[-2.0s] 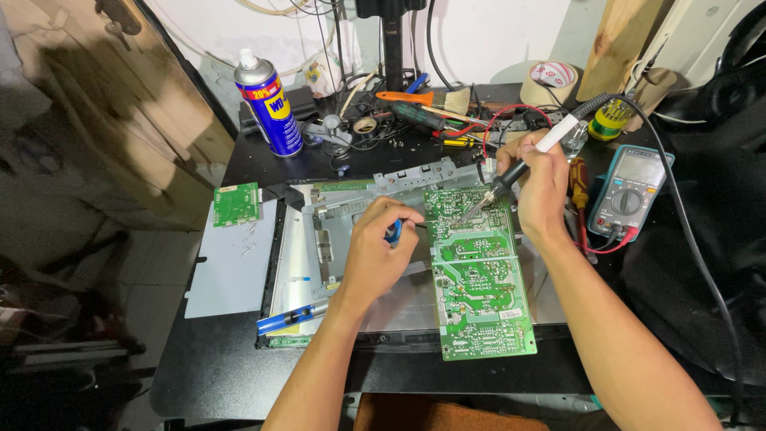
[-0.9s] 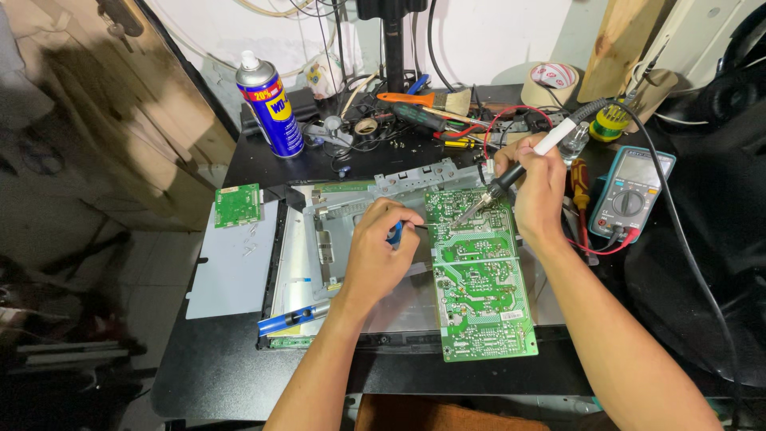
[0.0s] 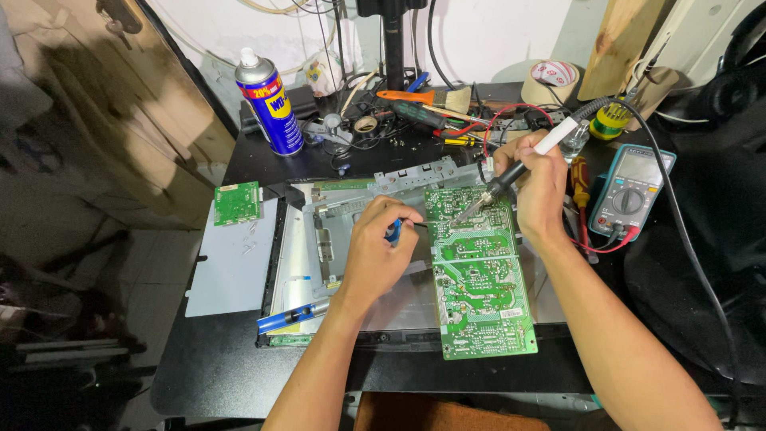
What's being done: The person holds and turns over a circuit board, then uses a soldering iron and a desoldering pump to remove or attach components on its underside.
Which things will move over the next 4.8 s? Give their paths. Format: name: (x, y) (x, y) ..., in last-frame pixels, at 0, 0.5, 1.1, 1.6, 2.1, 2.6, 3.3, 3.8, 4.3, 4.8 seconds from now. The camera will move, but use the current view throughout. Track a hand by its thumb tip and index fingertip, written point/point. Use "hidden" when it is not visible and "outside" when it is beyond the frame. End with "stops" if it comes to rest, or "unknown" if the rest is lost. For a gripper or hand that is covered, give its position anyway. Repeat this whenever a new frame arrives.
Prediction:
soldering iron with white and black handle: (525, 164) (525, 164) (534, 168) (546, 187) (540, 190) stops
left hand: (411, 223)/(416, 217) (411, 224)/(416, 217) (409, 225)/(414, 218) (409, 229)/(416, 223) (412, 237)/(417, 229) (419, 241)/(423, 230) (423, 243)/(425, 231) stops
right hand: (528, 153)/(523, 150) (525, 149)/(520, 151) (537, 153)/(531, 154) (550, 172)/(544, 173) (544, 174)/(541, 173) stops

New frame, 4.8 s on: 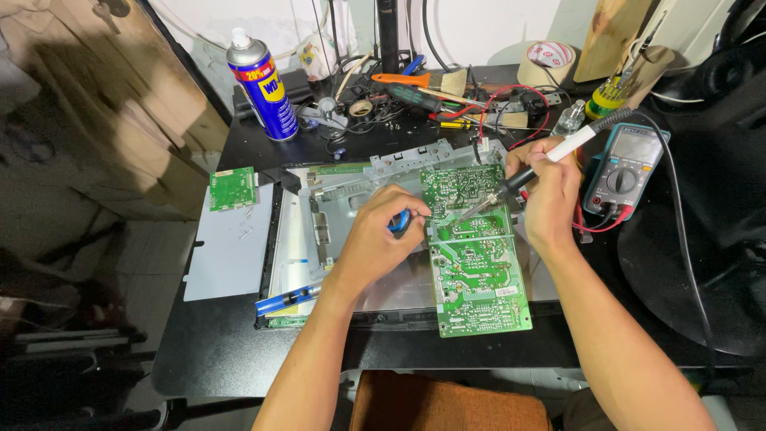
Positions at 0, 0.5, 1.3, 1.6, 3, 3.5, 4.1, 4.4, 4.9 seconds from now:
soldering iron with white and black handle: (535, 168) (534, 167) (547, 164) (549, 165) (567, 159) (583, 162) (593, 169) (590, 166) (580, 163)
blue spool of solder wire: (400, 221) (400, 221) (403, 221) (413, 221) (408, 214) (401, 209) (353, 198) (365, 223) (369, 222)
blue and silver desoldering pump: (302, 295) (302, 295) (302, 295) (302, 295) (302, 295) (302, 295) (302, 295) (302, 295) (323, 304)
left hand: (421, 222)/(425, 213) (423, 222)/(425, 214) (423, 220)/(429, 208) (433, 220)/(437, 207) (425, 215)/(430, 198) (417, 206)/(421, 191) (366, 209)/(355, 180) (373, 239)/(373, 204) (357, 295)/(353, 276)
right hand: (538, 157)/(535, 155) (538, 156)/(535, 157) (551, 150)/(546, 149) (548, 152)/(545, 153) (573, 145)/(569, 145) (589, 148)/(584, 149) (605, 151)/(602, 152) (602, 149)/(599, 149) (593, 146)/(583, 150)

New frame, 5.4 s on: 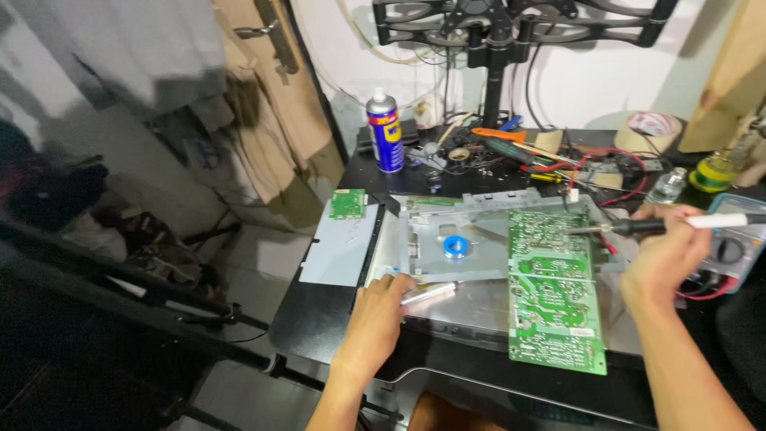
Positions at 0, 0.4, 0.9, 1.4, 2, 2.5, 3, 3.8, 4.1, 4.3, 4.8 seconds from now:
soldering iron with white and black handle: (666, 224) (658, 223) (703, 229) (705, 229) (663, 224) (661, 231) (655, 239) (657, 234) (657, 234) (649, 232) (645, 232)
blue and silver desoldering pump: (409, 299) (396, 281) (508, 195) (483, 174) (454, 185) (491, 195) (506, 179) (514, 184) stops
left hand: (400, 312)/(410, 287) (398, 294)/(399, 264) (490, 208)/(489, 185) (462, 184)/(428, 151) (420, 173)/(425, 158) (462, 183)/(465, 170) (489, 169)/(507, 163) (494, 180)/(511, 179) (497, 182)/(511, 182) (500, 185)/(510, 181) (495, 183)/(500, 176)
right hand: (677, 213)/(672, 216) (664, 219)/(668, 218) (716, 216)/(713, 222) (719, 214)/(707, 220) (679, 209)/(670, 213) (668, 216)/(670, 219) (664, 227)/(664, 228) (665, 221)/(664, 222) (667, 220)/(663, 221) (660, 220)/(659, 220) (652, 221)/(653, 222)

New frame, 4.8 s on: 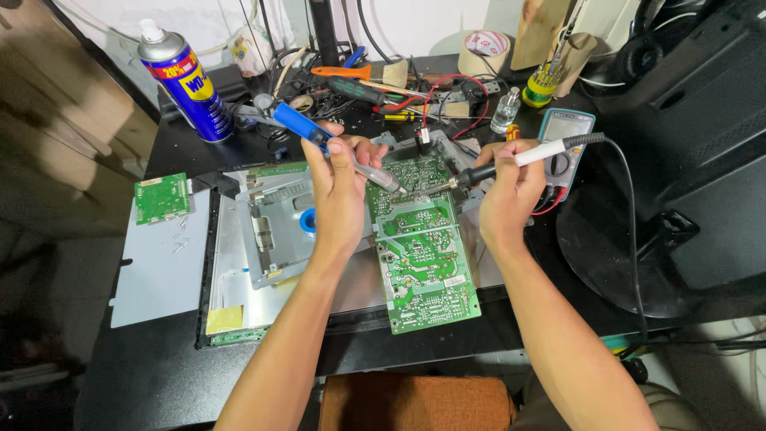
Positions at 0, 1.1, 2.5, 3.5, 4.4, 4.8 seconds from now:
blue and silver desoldering pump: (337, 148) (334, 148) (337, 166) (352, 175) (360, 180) (370, 188)
left hand: (335, 142)/(341, 131) (317, 135)/(324, 125) (332, 160)/(330, 150) (360, 177)/(352, 161) (370, 187)/(362, 167) (390, 197)/(382, 180)

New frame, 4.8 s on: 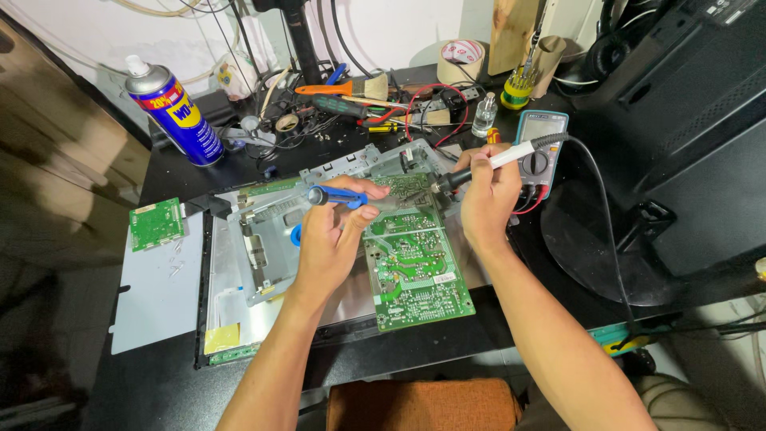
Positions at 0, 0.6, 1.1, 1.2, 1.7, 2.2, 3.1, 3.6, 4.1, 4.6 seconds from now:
soldering iron with white and black handle: (478, 170) (504, 159) (482, 157) (484, 154) (469, 141) (479, 158) (476, 147) (470, 153) (461, 159) (457, 162)
blue and silver desoldering pump: (353, 200) (279, 181) (170, 206) (141, 213) (99, 197) (196, 196) (259, 194) (260, 210) (266, 196) (308, 194)
left hand: (373, 208)/(364, 191) (247, 169)/(268, 148) (76, 206)/(167, 210) (74, 211)/(149, 210) (107, 200)/(128, 191) (180, 188)/(184, 174) (240, 182)/(250, 174) (257, 183)/(257, 184) (245, 183)/(258, 170) (303, 193)/(304, 176)
right hand: (481, 153)/(480, 156) (514, 147)/(511, 146) (486, 149)/(477, 151) (486, 150)/(481, 150) (485, 162)/(480, 164) (488, 148)/(481, 147) (481, 142)/(524, 109) (477, 147)/(509, 112) (467, 152)/(493, 114) (466, 153)/(497, 114)

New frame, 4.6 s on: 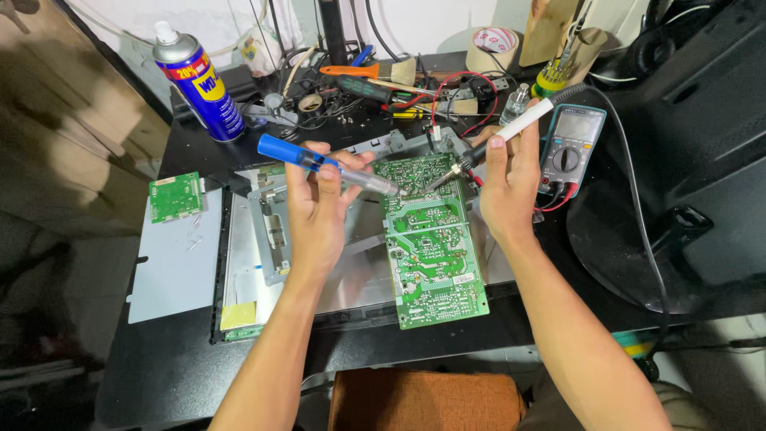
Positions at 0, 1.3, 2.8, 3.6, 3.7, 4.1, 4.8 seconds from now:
blue and silver desoldering pump: (333, 169) (331, 176) (377, 225) (391, 235) stops
left hand: (328, 167)/(329, 150) (323, 171)/(312, 154) (392, 226)/(377, 214) (409, 234)/(396, 223) (408, 234)/(395, 222) (410, 232)/(397, 221) (409, 229)/(394, 214)
right hand: (497, 138)/(535, 98) (498, 143)/(523, 112) (497, 141)/(521, 115) stops

